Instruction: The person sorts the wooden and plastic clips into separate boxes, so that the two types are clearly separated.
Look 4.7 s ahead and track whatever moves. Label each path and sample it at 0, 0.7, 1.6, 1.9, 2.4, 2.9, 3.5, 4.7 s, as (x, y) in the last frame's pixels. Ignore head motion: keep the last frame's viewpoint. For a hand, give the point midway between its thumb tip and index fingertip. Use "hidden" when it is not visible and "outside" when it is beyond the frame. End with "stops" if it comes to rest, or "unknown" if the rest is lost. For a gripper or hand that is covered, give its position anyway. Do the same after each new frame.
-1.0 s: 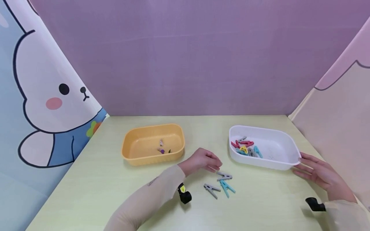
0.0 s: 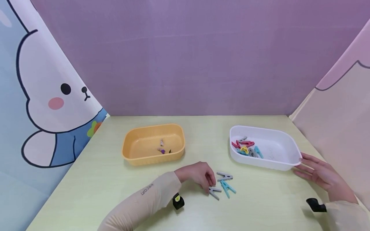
gray plastic clothespin: (214, 191) (215, 190) (217, 174) (220, 168) (223, 158) (227, 150) (232, 140) (242, 134)
left hand: (210, 190) (211, 190) (213, 175) (215, 170) (221, 160) (225, 152) (229, 142) (240, 135)

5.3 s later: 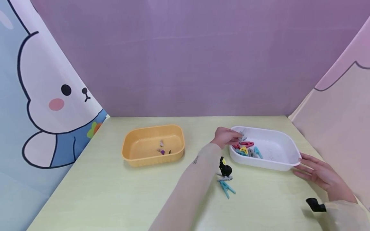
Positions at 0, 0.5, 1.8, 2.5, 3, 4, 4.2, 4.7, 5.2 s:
gray plastic clothespin: (242, 136) (242, 138) (240, 145) stops
left hand: (240, 135) (240, 136) (240, 137) (230, 146) (226, 159) (221, 177) stops

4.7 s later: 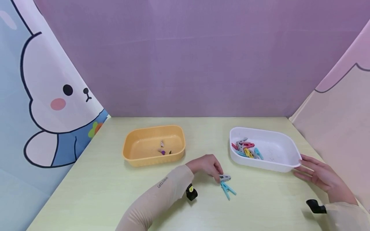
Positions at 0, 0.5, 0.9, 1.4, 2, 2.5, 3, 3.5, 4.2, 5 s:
gray plastic clothespin: (225, 178) (225, 176) (224, 169) (224, 161) (226, 152) (232, 144) (235, 140) (237, 136) (239, 134) (243, 139)
left hand: (220, 180) (220, 178) (219, 171) (219, 163) (223, 154) (228, 147) (232, 143) (235, 138) (239, 132) (240, 135)

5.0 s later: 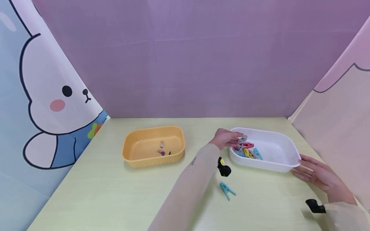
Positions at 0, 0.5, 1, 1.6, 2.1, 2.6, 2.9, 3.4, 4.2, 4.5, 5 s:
turquoise plastic clothespin: (226, 190) (226, 190) (226, 190) (226, 190) (226, 190) (226, 190) (226, 190) (228, 192) (229, 191) (230, 192) (232, 179)
left hand: (240, 135) (240, 136) (241, 136) (241, 144) (238, 157) (231, 176) (227, 182) (224, 189) (225, 191) (225, 190) (227, 180)

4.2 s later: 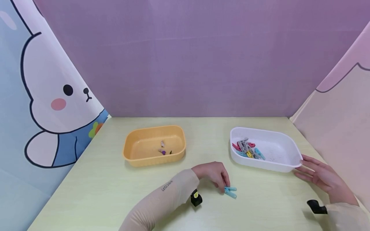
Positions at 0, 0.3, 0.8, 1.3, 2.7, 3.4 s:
turquoise plastic clothespin: (230, 191) (231, 192) (233, 178) (234, 164) (242, 139) hidden
left hand: (226, 191) (226, 190) (228, 180) (230, 166) (240, 143) unknown

